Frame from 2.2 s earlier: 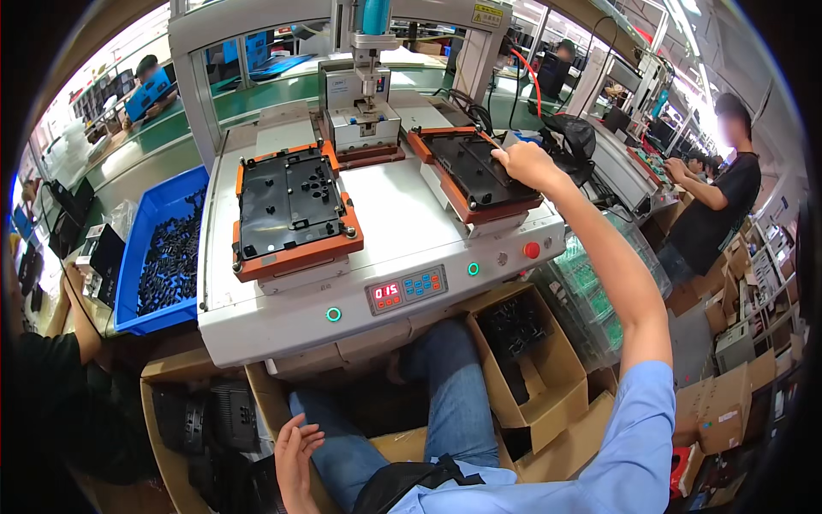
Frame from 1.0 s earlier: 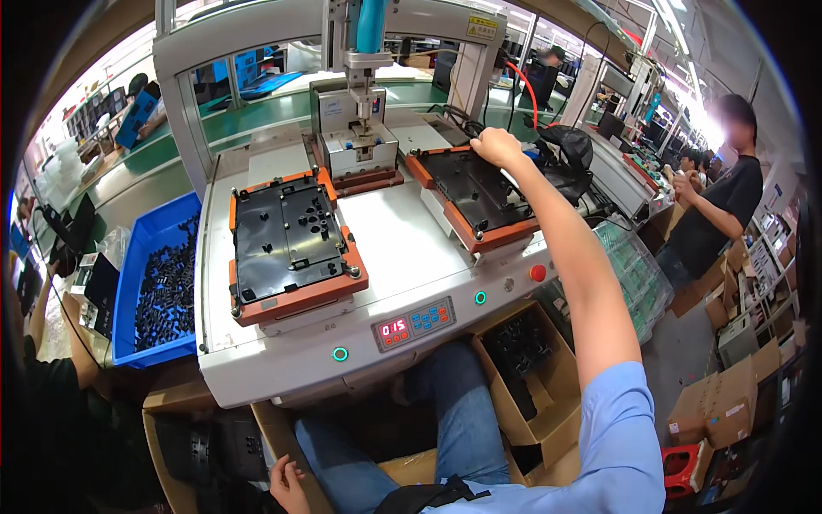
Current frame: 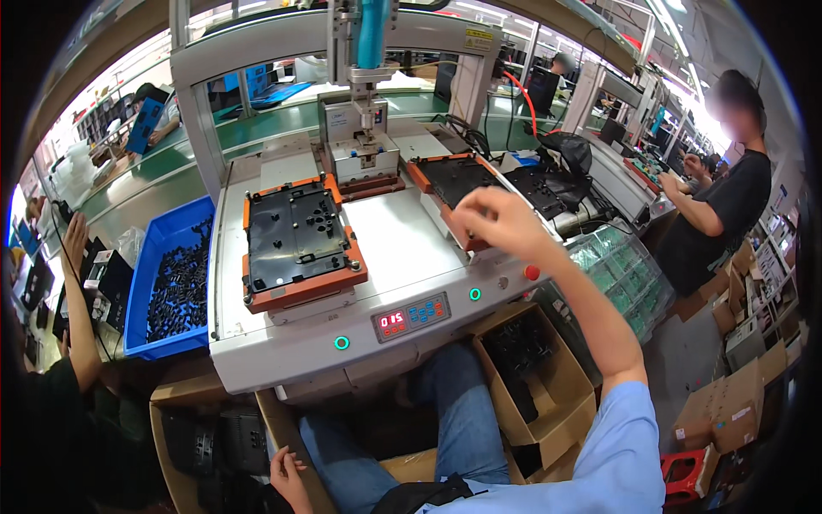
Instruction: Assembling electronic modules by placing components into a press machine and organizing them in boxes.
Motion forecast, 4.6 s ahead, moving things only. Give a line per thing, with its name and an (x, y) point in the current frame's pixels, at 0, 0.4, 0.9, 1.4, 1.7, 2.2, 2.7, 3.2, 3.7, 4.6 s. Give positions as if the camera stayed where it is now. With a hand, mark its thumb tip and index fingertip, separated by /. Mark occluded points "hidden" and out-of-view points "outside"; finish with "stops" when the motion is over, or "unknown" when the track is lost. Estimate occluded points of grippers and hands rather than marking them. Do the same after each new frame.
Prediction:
left hand: (286, 456)/(286, 448) (287, 455)/(287, 446) (285, 454)/(286, 445) (286, 456)/(286, 447) (287, 455)/(286, 446) (286, 456)/(285, 448) (286, 456)/(286, 448) (288, 456)/(287, 448) (286, 454)/(285, 446) (266, 498)/(246, 492)
right hand: (463, 217)/(468, 214) (464, 220)/(472, 220) (464, 329)/(474, 299) (468, 327)/(480, 300) (497, 347)/(505, 326) (540, 226)/(539, 219) (509, 180)/(514, 178) (501, 181)/(508, 182) (507, 187)/(513, 177) (582, 417)/(584, 410)

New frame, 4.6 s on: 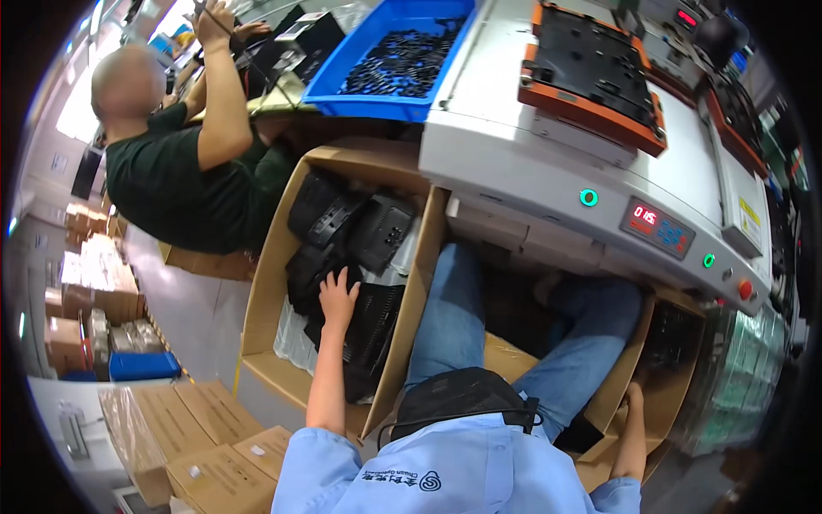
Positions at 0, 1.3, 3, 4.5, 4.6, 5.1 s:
black plastic housing panel: hidden (353, 197) (562, 323) (556, 329) (551, 322) (557, 334)
small black plastic clip: hidden hidden (631, 350) (573, 358) (569, 347) (576, 359)
left hand: (357, 284)/(343, 267) (330, 215)/(329, 199) (540, 349)/(541, 320) (530, 343)/(533, 316) (526, 334)/(531, 309) (528, 341)/(532, 321)
right hand: (610, 448)/(617, 444) (680, 365)/(682, 364) (639, 352)/(629, 329) (594, 375)/(595, 363) (614, 390)/(614, 388) (595, 380)/(611, 378)

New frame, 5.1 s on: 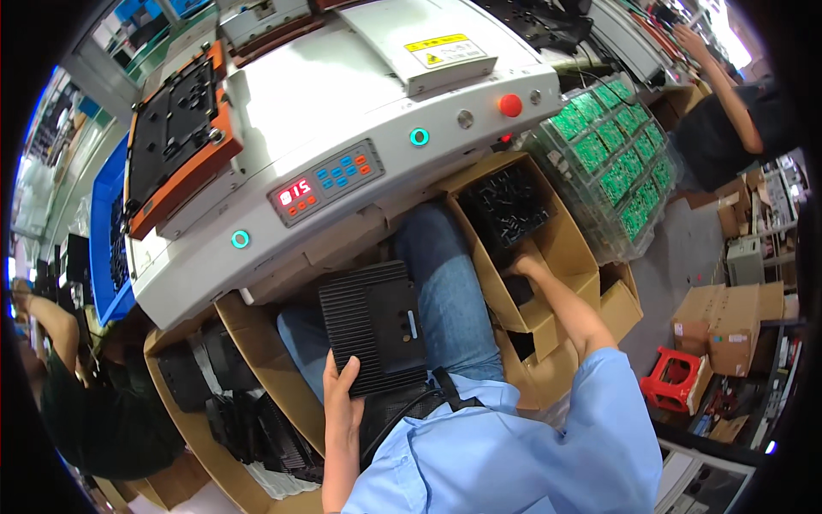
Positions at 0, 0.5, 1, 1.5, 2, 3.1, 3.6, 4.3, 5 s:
black plastic housing panel: (172, 127) (172, 127) (172, 127) (172, 127) (172, 127) (207, 115) (165, 66) (522, 10) (522, 10)
black plastic housing panel: (372, 328) (377, 326) (359, 332) (373, 351) (308, 351) (268, 356) (258, 357) (271, 360) (255, 361)
flat black cover plate: (518, 288) (477, 304) (384, 330) hidden hidden hidden hidden hidden hidden
left hand: (351, 361)/(346, 339) (353, 353)/(354, 334) (345, 362)/(346, 341) (306, 375)/(323, 355) (312, 378)/(305, 345) (268, 371)/(267, 352) (256, 370)/(263, 351) (257, 382)/(254, 350) (279, 398)/(270, 342)
right hand: (494, 278)/(507, 260) (515, 317)/(482, 301) (427, 346)/(387, 341) (391, 351)/(384, 339) (304, 253)/(294, 212) (222, 76)/(258, 71) (215, 18)/outside (553, 17)/(555, 20) (276, 326)/(289, 306)

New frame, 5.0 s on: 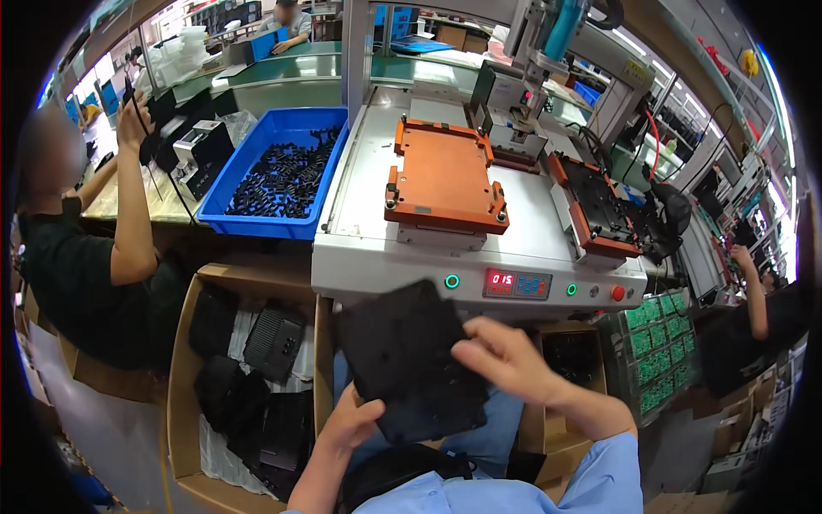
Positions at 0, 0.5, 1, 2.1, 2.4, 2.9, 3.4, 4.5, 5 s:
black plastic housing panel: (411, 361) (459, 155) (445, 167) (445, 154) stops
black plastic housing panel: (274, 342) (274, 342) (274, 342) (274, 342) (274, 342) (274, 342) (274, 342) (303, 361) (323, 350)
left hand: (383, 401)/(386, 358) (349, 403)/(354, 377) (339, 396)/(344, 375) (333, 400)/(336, 383) (305, 389)/(307, 377) (285, 403)/(280, 392) (283, 364)/(262, 336) (271, 373)/(273, 362) (293, 366)/(289, 358)
right hand: (461, 347)/(466, 340) (502, 129)/(501, 144) (486, 152)/(494, 171) (482, 128)/(498, 149) (489, 214)/(501, 214) (503, 218)/(506, 202) (463, 373)/(466, 351) (643, 239)/(645, 236) (608, 185)/(608, 192)

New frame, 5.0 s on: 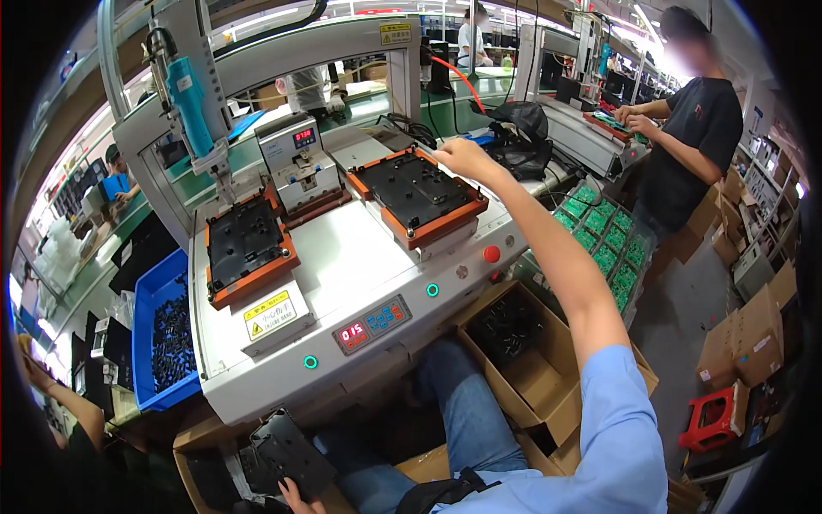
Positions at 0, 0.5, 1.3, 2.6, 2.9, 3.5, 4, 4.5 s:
black plastic housing panel: (415, 189) (415, 189) (406, 172) (488, 167) stops
black plastic housing panel: (290, 456) (285, 458) (277, 438) (277, 468) (281, 474) (397, 473) (351, 488) (366, 488)
small black plastic clip: hidden hidden hidden hidden hidden hidden (410, 438) (395, 456)
left hand: (285, 479)/(282, 473) (286, 481)/(285, 475) (291, 483)/(279, 473) (280, 488)/(278, 480) (283, 487)/(280, 481) (374, 485)/(383, 462) (375, 476)/(392, 451) (394, 469)/(416, 460)
right hand: (434, 155)/(442, 159) (416, 161)/(433, 162) (423, 154)/(429, 157) (541, 197)/(541, 191) (539, 314)/(537, 309) (527, 315)/(527, 297) (420, 440)/(407, 426) (407, 452)/(396, 447)

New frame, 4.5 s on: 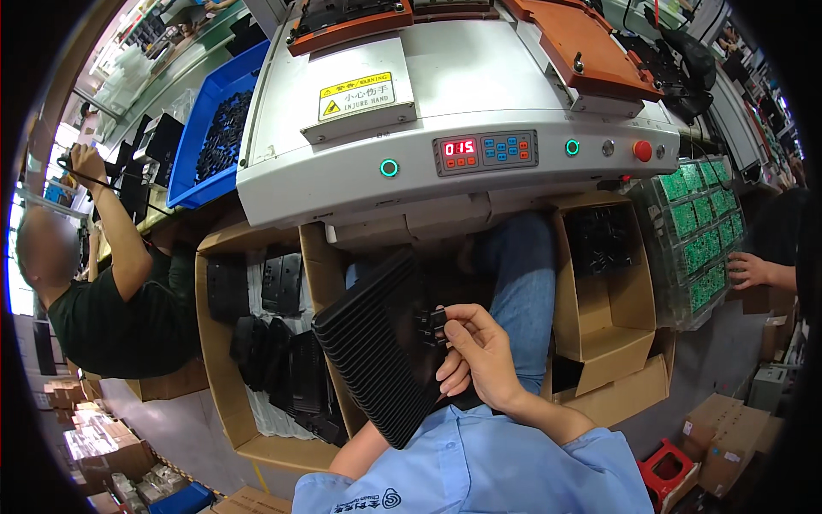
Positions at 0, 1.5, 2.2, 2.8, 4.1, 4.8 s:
black plastic housing panel: (381, 347) (433, 315) (415, 317) (412, 319) (414, 319) (419, 319)
small black plastic clip: (435, 325) (459, 324) (436, 318) (435, 320) (436, 316) (442, 318)
flat black cover plate: hidden (646, 298) (646, 298) (646, 298) (635, 312) (637, 312)
left hand: (425, 340)/(457, 341) (417, 334)/(406, 302) (394, 329)/(389, 303) (395, 334)/(387, 308) (392, 337)/(387, 315) (398, 336)/(395, 316)
right hand: (451, 326)/(440, 314) (545, 308)/(538, 301) (605, 310)/(611, 309) (597, 305)/(606, 300) (577, 301)/(582, 301) (580, 296)/(575, 296)

